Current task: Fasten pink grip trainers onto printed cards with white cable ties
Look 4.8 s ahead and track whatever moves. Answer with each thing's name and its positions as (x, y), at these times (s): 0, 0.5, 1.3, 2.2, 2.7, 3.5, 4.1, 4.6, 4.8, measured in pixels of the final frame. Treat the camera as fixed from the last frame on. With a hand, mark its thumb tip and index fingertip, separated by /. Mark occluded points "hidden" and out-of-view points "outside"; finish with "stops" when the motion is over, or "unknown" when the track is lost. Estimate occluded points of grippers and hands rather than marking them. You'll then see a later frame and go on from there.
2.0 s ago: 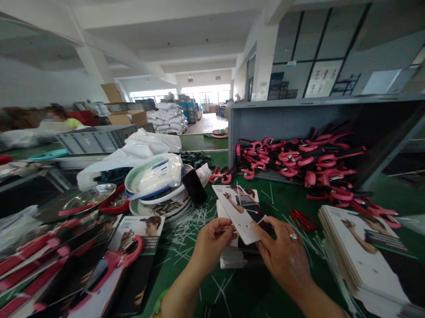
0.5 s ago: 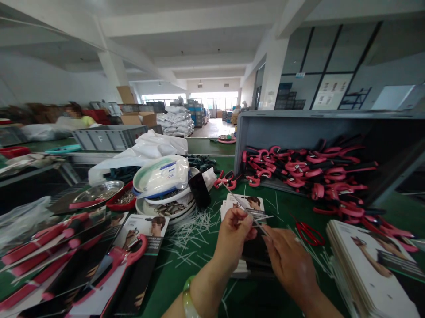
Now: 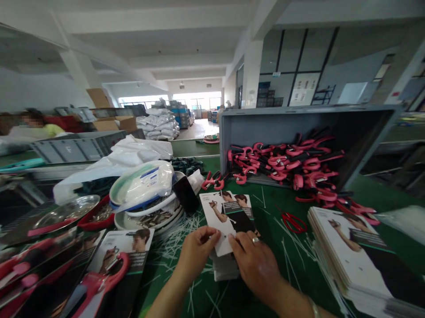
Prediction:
pink and black grip trainer: hidden hidden (269, 209) (251, 190) (229, 214) (228, 220) (232, 219) (230, 217) (227, 219)
white cable tie: (224, 235) (239, 234) (239, 234) (239, 234) hidden hidden hidden hidden hidden
left hand: (221, 232)/(220, 236) (220, 237)/(220, 224) (221, 241)/(220, 222) (220, 242)/(219, 224) (221, 242)/(208, 216) (226, 247)/(224, 216) (232, 230)/(237, 227) (228, 219)/(230, 217) (222, 204)/(224, 204)

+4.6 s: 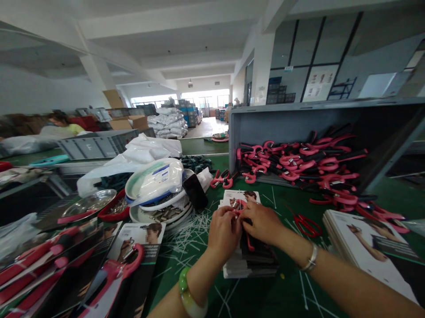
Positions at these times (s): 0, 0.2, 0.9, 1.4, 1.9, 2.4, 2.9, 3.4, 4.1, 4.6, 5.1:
left hand: (238, 218)/(240, 216) (232, 203)/(234, 203) (237, 209)/(244, 208) (237, 211)/(244, 211) (237, 210)/(240, 211) (240, 211)/(243, 214) (236, 220)/(235, 210) (240, 216)/(238, 210) (240, 216)/(239, 209) (220, 235)/(219, 233) (224, 236)/(230, 232)
right hand: (243, 221)/(239, 221) (241, 217)/(238, 220) (238, 212)/(240, 217) (238, 213)/(242, 219) (239, 215)/(243, 220) (241, 213)/(235, 212) (240, 215)/(237, 218) (245, 223)/(243, 227) (246, 233)/(245, 238) (247, 245)/(245, 248) (232, 232)/(230, 235)

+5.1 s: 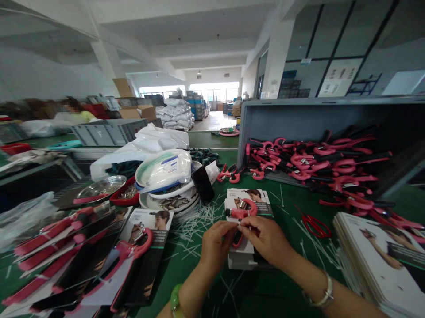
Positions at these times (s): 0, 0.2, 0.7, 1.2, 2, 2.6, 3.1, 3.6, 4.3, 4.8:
pink and black grip trainer: (244, 216) (243, 215) (244, 216) (244, 215) (245, 215) (250, 219) stops
red scissors: (315, 225) (315, 225) (315, 225) (315, 225) (315, 225) (315, 225) (315, 225) (311, 225) (306, 226) (291, 244)
white cable tie: (238, 224) (239, 224) (240, 225) (240, 227) (243, 225) (242, 233) (246, 232) (242, 229) (251, 220) (253, 222)
left hand: (233, 229)/(239, 226) (232, 228)/(239, 224) (232, 228)/(238, 224) (234, 229)/(239, 224) (239, 230)/(243, 226) (235, 232)/(233, 231) (240, 232)/(237, 228) (239, 233)/(236, 231) (252, 224)/(252, 229) (252, 225)/(251, 231)
right hand: (242, 226)/(240, 229) (243, 227)/(240, 229) (244, 226)/(241, 230) (243, 227)/(240, 231) (249, 220)/(249, 226) (251, 238)/(246, 244) (258, 235)/(255, 241) (294, 214)/(290, 213) (306, 229)/(295, 213) (283, 236)/(278, 242)

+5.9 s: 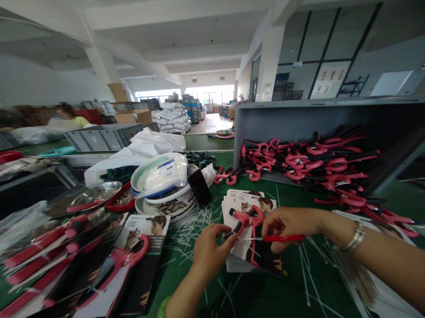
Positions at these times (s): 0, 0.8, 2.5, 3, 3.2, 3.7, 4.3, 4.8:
printed backing card: (254, 231) (252, 230) (149, 258) (140, 260) (137, 260) (129, 262) stops
pink and black grip trainer: (247, 223) (244, 220) (143, 245) (132, 254) (127, 258) (117, 266) stops
red scissors: (276, 238) (259, 223) (300, 221) (309, 222) (313, 222) stops
printed backing card: hidden hidden (250, 223) (250, 223) (250, 223) (250, 223) (246, 225) (257, 233)
white cable tie: hidden hidden hidden hidden hidden (291, 235) (306, 240) (279, 242)
left hand: (234, 235)/(230, 231) (235, 232)/(233, 229) (106, 268)/(107, 254) unknown
right hand: (275, 253)/(267, 244) (264, 242)/(251, 234) (299, 221)/(297, 221) (308, 223)/(304, 222) (309, 235)/(311, 240) (302, 241)/(300, 242) (315, 212)/(314, 217) (304, 263)/(302, 260)

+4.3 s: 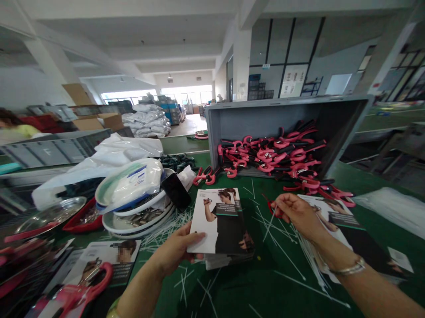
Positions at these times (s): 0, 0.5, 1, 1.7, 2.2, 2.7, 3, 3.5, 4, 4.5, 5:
printed backing card: (219, 222) (229, 227) (223, 218) (231, 225) (235, 228) (211, 226) (196, 233) (192, 229) (221, 229) (224, 225) (222, 218)
white cable tie: (270, 225) (240, 232) (236, 238) (233, 227) (222, 225) (212, 222) (205, 221) (205, 221) (211, 220) (217, 219) hidden
left hand: (208, 234)/(208, 229) (223, 238)/(219, 224) (219, 232)/(211, 215) (230, 250)/(225, 222) (222, 244)/(221, 228) (204, 238)/(210, 230) (197, 238)/(198, 228) (198, 239)/(197, 229) (207, 240)/(211, 226) (218, 235)/(217, 229) (215, 218)/(208, 204)
right hand: (275, 199)/(276, 203) (261, 246)/(256, 245) (256, 250)/(251, 251) (241, 239)/(234, 240) (243, 207)/(240, 215) (217, 218)/(213, 224) (214, 228)/(204, 225) (215, 225)/(202, 221) (219, 219)/(212, 214) (223, 220)/(219, 221) (263, 211)/(266, 215)

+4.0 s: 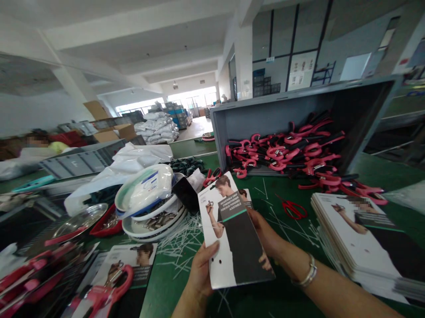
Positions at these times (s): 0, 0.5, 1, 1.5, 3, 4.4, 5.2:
printed backing card: (233, 232) (236, 228) (233, 220) (233, 221) (227, 221) (225, 211) (230, 211)
white cable tie: hidden hidden hidden (281, 223) (242, 228) (237, 225) (234, 219)
left hand: (219, 243)/(223, 229) (231, 239)/(229, 233) (226, 221)/(219, 207) (217, 240)/(210, 226) (214, 240)/(211, 230) (211, 218)/(213, 222) (227, 219)/(231, 215)
right hand: (230, 223)/(223, 218) (234, 223)/(231, 225) (277, 212)/(280, 216) (286, 226)/(288, 226) (230, 230)/(226, 232) (254, 279)/(236, 226) (249, 235)/(241, 220)

